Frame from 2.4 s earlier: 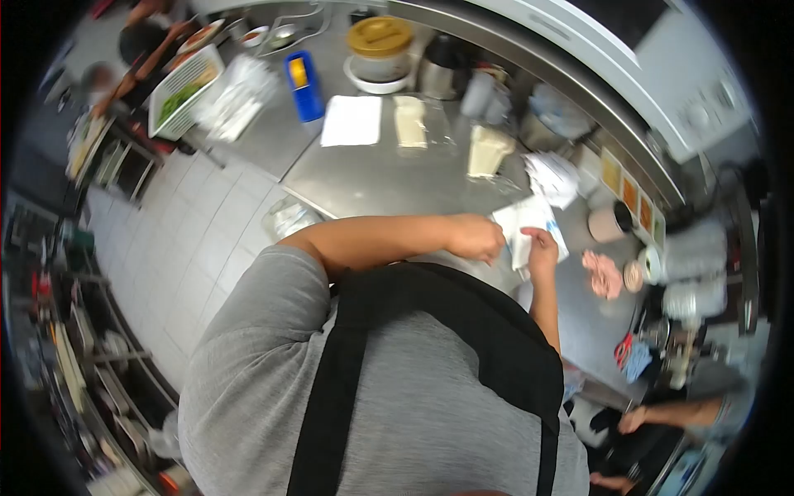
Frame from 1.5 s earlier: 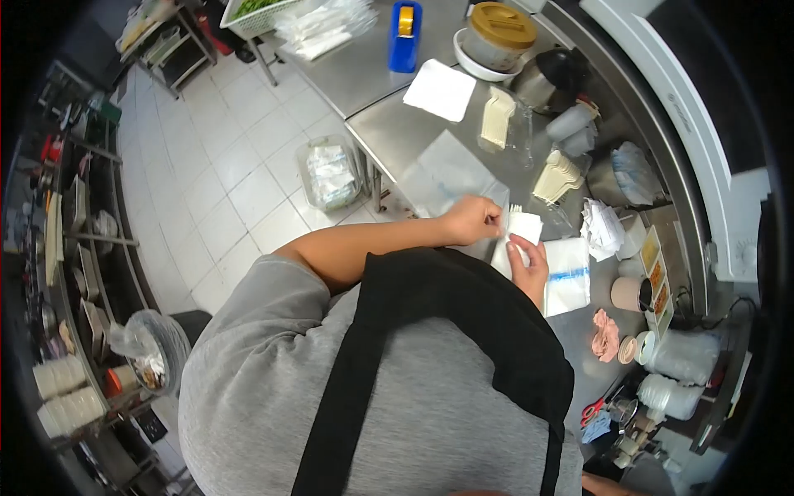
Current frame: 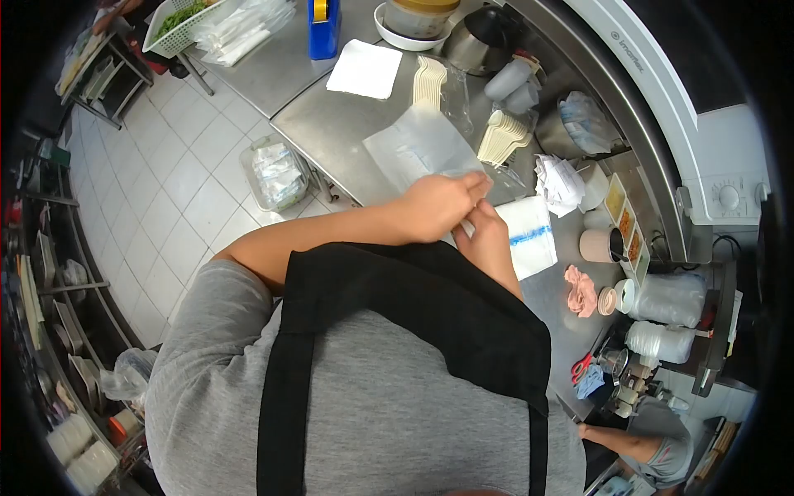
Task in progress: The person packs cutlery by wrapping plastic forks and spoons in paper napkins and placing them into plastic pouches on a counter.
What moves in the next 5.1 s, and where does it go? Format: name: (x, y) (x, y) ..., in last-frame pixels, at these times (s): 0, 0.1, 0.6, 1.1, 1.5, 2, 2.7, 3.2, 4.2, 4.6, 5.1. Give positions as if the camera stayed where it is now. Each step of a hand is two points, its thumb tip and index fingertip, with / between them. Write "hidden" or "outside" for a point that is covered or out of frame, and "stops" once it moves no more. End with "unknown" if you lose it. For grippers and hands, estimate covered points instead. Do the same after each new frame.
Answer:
clear plastic pouch: (422, 151) (432, 145) (442, 172) (429, 185) (420, 184) (432, 171) (429, 166) (426, 166) (420, 158) (377, 136) (328, 109)
napkin-wrapped cutlery bundle: (464, 226) (455, 176) (427, 177) (412, 191) (402, 184) (415, 172) (413, 160) (410, 160) (404, 157) (342, 131) (301, 120)
left hand: (458, 207)/(488, 184) (458, 213)/(493, 191) (465, 259)/(511, 253) (407, 156)/(415, 131) (409, 145)/(422, 124) (394, 141)/(398, 135) (403, 115)/(398, 117) (396, 129)/(401, 124) (392, 130)/(396, 128) (328, 105)/(325, 108) (278, 97)/(271, 96)
right hand: (459, 226)/(457, 208) (460, 208)/(455, 195) (433, 187)/(433, 162) (426, 219)/(413, 201) (420, 217)/(406, 194) (439, 202)/(425, 187) (430, 211)/(425, 185) (426, 210)/(419, 181) (421, 198)/(431, 153) (448, 180)/(478, 163) (359, 132)/(375, 104)

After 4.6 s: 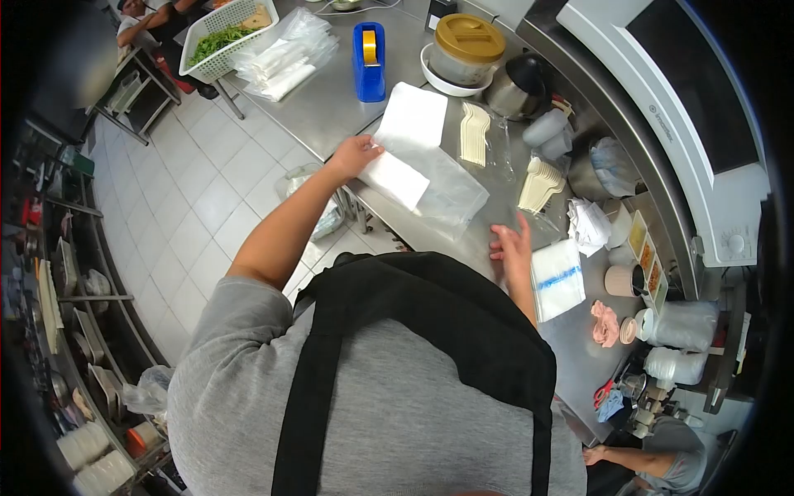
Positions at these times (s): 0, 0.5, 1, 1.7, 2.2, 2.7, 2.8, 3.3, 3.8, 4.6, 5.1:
clear plastic pouch: (428, 184) (385, 157) (374, 154) (287, 34) (288, 38) (295, 47) stops
napkin-wrapped cutlery bundle: (395, 177) (357, 166) (346, 163) (268, 38) (270, 51) (289, 44) hidden hidden hidden hidden hidden
left hand: (382, 151)/(378, 153) (333, 141)/(326, 139) (324, 142)/(317, 139) (238, 41)/(235, 43) (258, 48)/(236, 32) (294, 66)/(299, 42) (300, 79)/(303, 52) (303, 60)/(300, 30) (364, 114)/(355, 84) (498, 288)/(512, 263) (502, 293)/(516, 269)
right hand: (496, 231)/(521, 213) (422, 187)/(436, 160) (428, 184)/(462, 172) (448, 212)/(464, 192) (449, 213)/(465, 193) (448, 215)/(465, 193) (450, 218)/(467, 197) (450, 222)/(467, 207) (634, 323)/(645, 314) unknown

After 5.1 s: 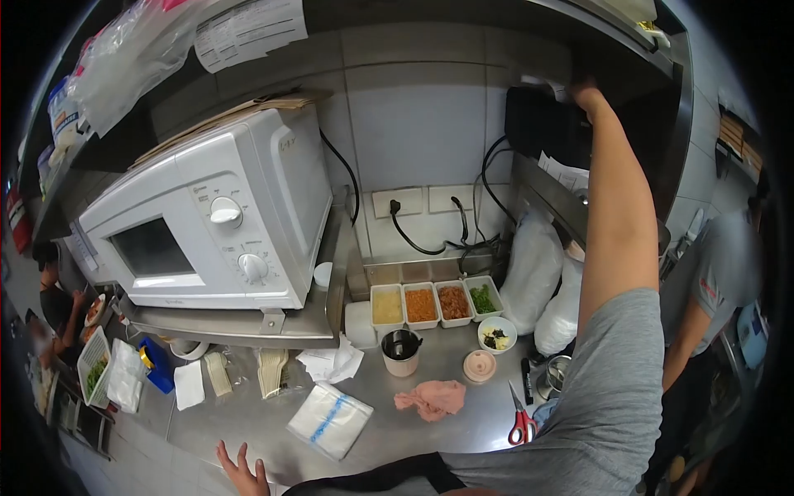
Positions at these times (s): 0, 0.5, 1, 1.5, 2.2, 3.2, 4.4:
white paper order slip: (546, 87) (506, 117) (353, 355) (348, 394) (498, 15) (128, 27) hidden
white paper order slip: hidden (487, 134) (326, 376) (307, 422) (505, 495) hidden (288, 324)
left hand: (257, 466)/(242, 447) (309, 469)/(322, 427) (252, 400)/(267, 401) (307, 402)/(329, 391) outside/(521, 492) outside (309, 336)/(304, 324)
right hand: (565, 83)/(575, 76) (517, 129)/(490, 96) (414, 389)/(382, 381) (354, 479)/(351, 469) (500, 24)/(498, 1) unknown

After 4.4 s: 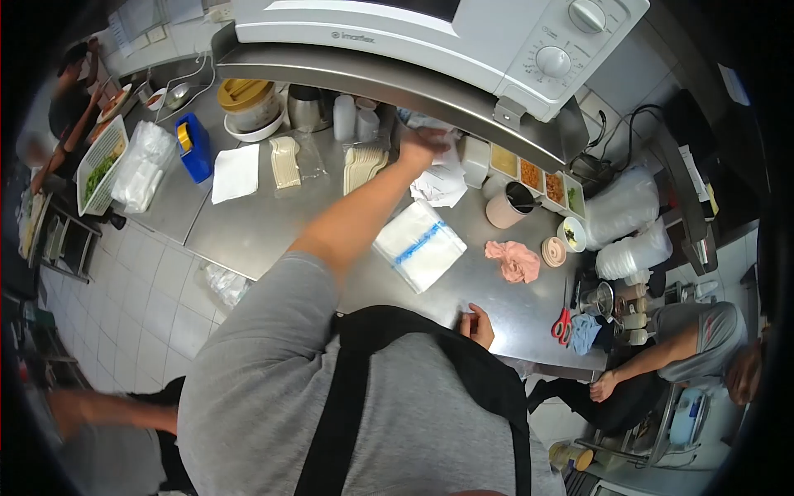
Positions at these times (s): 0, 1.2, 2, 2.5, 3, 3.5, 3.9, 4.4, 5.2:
cream plastic spoon: hidden hidden hidden (365, 191) (366, 197) (353, 228) (348, 228) (353, 240) (309, 238)
cream plastic fork: hidden hidden hidden hidden hidden (287, 154) (294, 166) (308, 207) (296, 236)
left hand: (449, 149)/(445, 135) (413, 282)/(415, 264) (243, 217)/(241, 211) (291, 187)/(300, 184) (288, 186)/(298, 183) (289, 185)/(300, 182) (302, 210)/(309, 207) (323, 250)/(327, 247) (227, 221)/(225, 211)
right hand: (466, 316)/(472, 306) (516, 274)/(526, 259) (455, 256)/(458, 256) (362, 195)/(371, 192) (372, 215)/(376, 222) (350, 259)/(362, 257) (354, 259)/(364, 260) (359, 269)/(368, 270) (322, 254)/(327, 247)

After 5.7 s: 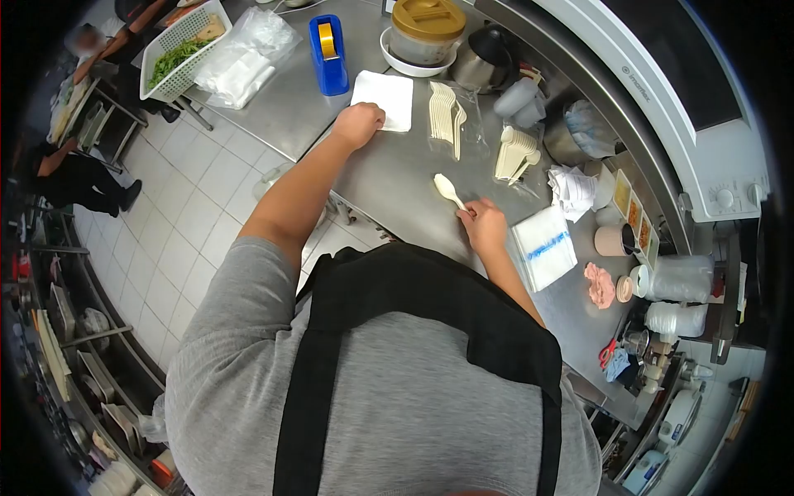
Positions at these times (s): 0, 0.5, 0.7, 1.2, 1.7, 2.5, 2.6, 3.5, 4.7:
cream plastic spoon: (450, 193) (459, 194) (478, 208) (436, 195) (426, 194) hidden hidden hidden hidden
cream plastic fork: (450, 195) (459, 195) (478, 209) (436, 196) (426, 195) hidden hidden hidden hidden
white paper napkin: (382, 100) (400, 106) (437, 159) (430, 207) (427, 207) (440, 189) (439, 188) (447, 207) (599, 364)
left hand: (378, 125)/(378, 122) (396, 113)/(401, 107) (410, 183)/(419, 177) (387, 235)/(403, 224) (384, 234)/(396, 230) (414, 182)/(425, 175) (423, 168)/(433, 163) (438, 187)/(440, 180) (598, 292)/(610, 283)
right hand: (460, 214)/(466, 210) (467, 216)/(473, 213) (486, 230)/(492, 227) (451, 216)/(457, 210) (439, 213)/(442, 203) (443, 216)/(451, 202) (447, 208)/(455, 196) (456, 208)/(463, 171) (591, 377)/(600, 366)

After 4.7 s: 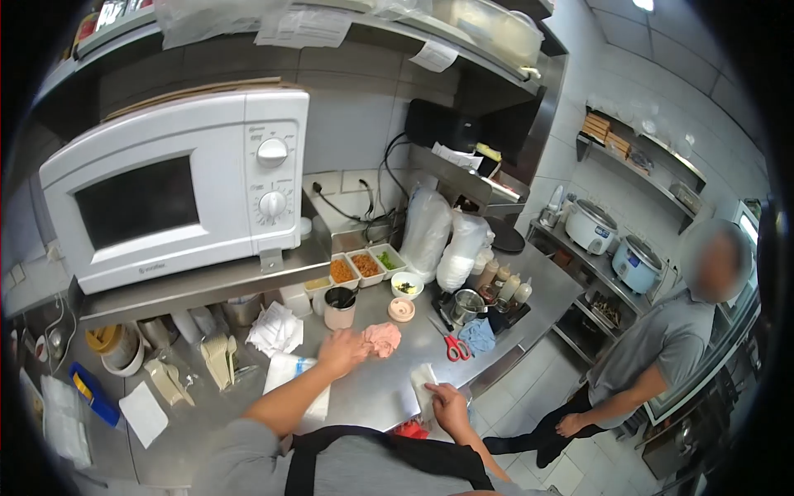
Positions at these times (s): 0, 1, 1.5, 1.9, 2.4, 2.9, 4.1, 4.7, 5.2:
white paper napkin: (424, 387) (314, 386) (274, 390) (275, 387) (239, 397) (236, 402) (268, 389) (273, 429) (225, 409)
clear plastic pouch: hidden (276, 413) (229, 411) (152, 396) (185, 402) (192, 397) (212, 403) (213, 400) (222, 407)
left hand: (361, 357)/(361, 340) (273, 433)/(270, 410) (213, 418)/(215, 412) (163, 421)/(163, 408) (226, 428)/(218, 413) (234, 416)/(227, 412) (239, 406)/(246, 396) (256, 416)/(260, 401) (256, 439)/(268, 419)
right hand: (436, 398)/(428, 386) (326, 398)/(312, 390) (288, 410)/(277, 385) (278, 410)/(276, 385) (241, 422)/(238, 395) (240, 421)/(235, 398) (275, 406)/(270, 392) (273, 427)/(260, 415) (240, 422)/(225, 407)

